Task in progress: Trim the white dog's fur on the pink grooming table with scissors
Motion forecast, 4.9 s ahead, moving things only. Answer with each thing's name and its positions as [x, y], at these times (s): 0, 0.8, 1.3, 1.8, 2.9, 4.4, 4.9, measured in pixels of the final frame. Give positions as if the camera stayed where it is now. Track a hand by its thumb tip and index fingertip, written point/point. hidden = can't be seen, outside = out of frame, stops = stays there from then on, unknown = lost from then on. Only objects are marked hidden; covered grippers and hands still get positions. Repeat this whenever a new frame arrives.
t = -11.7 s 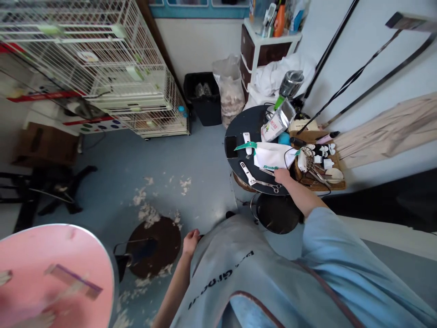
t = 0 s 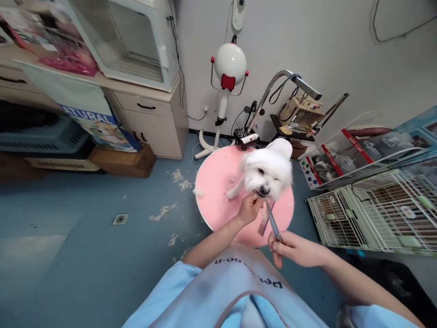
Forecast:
curved silver grooming scissors: [274, 225] [262, 211] [264, 221] [272, 215] hidden [277, 220] [285, 209]
left hand: [264, 197]/[260, 207] [269, 200]/[264, 209] [263, 198]/[257, 205] [265, 189]/[266, 200] [273, 193]/[274, 199] [280, 190]/[279, 197] [280, 191]/[279, 200]
right hand: [270, 250]/[272, 256] [271, 231]/[257, 223] [275, 246]/[262, 233] [277, 223]/[270, 217] [268, 213]/[271, 210] [270, 219]/[261, 209] [281, 214]/[278, 210]

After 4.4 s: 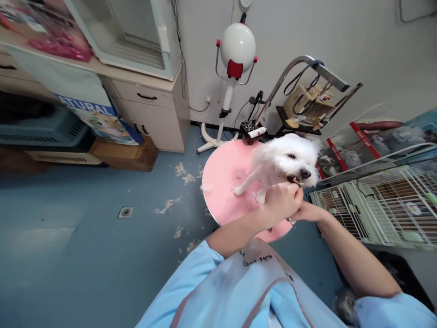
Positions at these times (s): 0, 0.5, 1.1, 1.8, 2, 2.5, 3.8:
curved silver grooming scissors: [291, 220] [300, 208] [309, 199] hidden hidden hidden hidden
right hand: [284, 218]/[274, 207] [296, 213]/[292, 209] [311, 215]/[303, 212] [288, 211]/[281, 204] [285, 201]/[281, 199] [286, 202]/[283, 199] [282, 211]/[283, 208]

